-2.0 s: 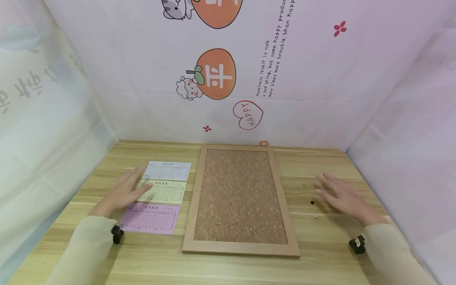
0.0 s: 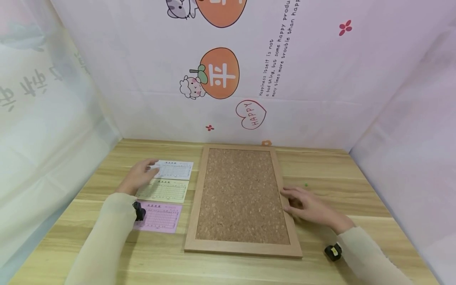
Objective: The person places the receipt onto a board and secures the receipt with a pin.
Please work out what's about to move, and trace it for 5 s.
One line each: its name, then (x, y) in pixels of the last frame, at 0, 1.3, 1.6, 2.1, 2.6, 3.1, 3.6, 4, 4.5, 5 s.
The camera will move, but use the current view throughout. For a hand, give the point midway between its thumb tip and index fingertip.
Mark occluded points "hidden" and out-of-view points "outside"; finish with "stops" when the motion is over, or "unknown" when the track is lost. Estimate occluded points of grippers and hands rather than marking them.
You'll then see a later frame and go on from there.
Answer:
left hand: (162, 164) (159, 167) (158, 169) (158, 169) (161, 168) (158, 166) (157, 164) (155, 161) (153, 159) (153, 157)

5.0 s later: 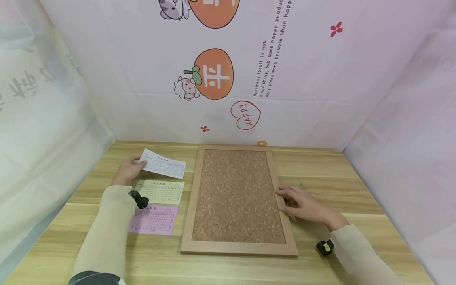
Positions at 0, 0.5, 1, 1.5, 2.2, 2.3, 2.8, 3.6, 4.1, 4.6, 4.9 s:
white paper receipt: (162, 165) (163, 162) (166, 161) (173, 160) (192, 161) (194, 160) (205, 160) (217, 160) (223, 159) (227, 159) (230, 160)
left hand: (147, 159) (148, 157) (151, 156) (159, 156) (178, 157) (180, 157) (192, 156) (204, 156) (209, 155) (213, 154) (215, 155)
right hand: (283, 199) (283, 199) (283, 199) (283, 199) (283, 199) (283, 199) (282, 198) (273, 179) (265, 169) (254, 163) (253, 162)

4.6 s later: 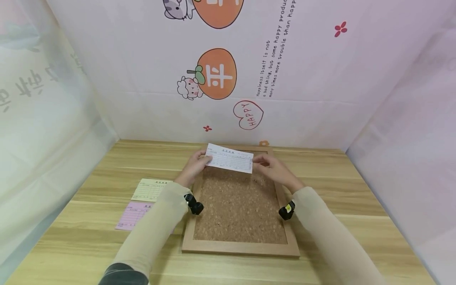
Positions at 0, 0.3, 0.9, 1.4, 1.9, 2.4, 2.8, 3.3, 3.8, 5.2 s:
white paper receipt: (229, 159) (232, 160) (234, 160) (237, 161) (238, 162) (238, 164) (239, 166) stops
left hand: (215, 154) (218, 154) (217, 155) (221, 158) (222, 161) (224, 163) (224, 165) stops

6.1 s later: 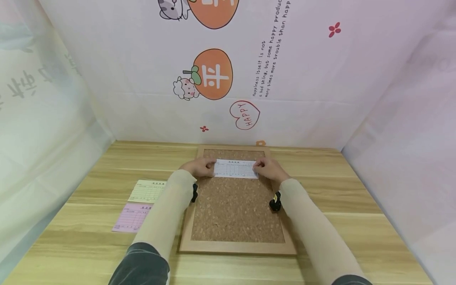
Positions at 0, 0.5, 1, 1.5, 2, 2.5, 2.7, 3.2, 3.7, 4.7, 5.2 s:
green push pin: hidden hidden (300, 184) (300, 184) (300, 184) (301, 184) (300, 184) (301, 185) (302, 185) (289, 176) (281, 173)
right hand: (259, 168) (265, 162) (277, 161) (295, 171) (304, 180) (305, 183) (306, 184) (307, 186) (305, 183) (295, 175) (285, 170)

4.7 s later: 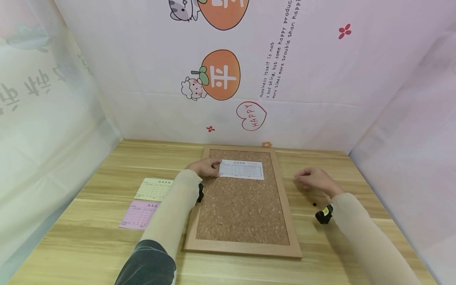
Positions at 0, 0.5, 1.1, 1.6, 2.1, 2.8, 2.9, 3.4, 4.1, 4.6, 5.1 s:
green push pin: (295, 178) (287, 174) (269, 166) (257, 164) (251, 163) (242, 162) stops
right hand: (301, 177) (291, 172) (274, 165) (261, 162) (255, 162) (247, 160) stops

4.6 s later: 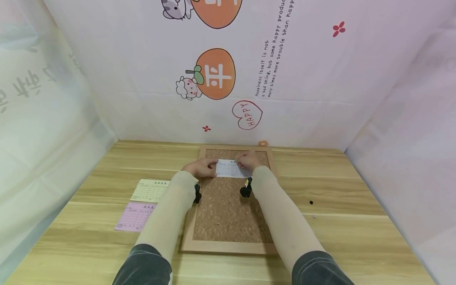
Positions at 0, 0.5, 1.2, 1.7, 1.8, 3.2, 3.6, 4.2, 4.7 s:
right hand: (241, 161) (242, 162) (243, 163) (245, 164) (244, 163) (242, 160) (247, 161) (255, 169) (268, 177)

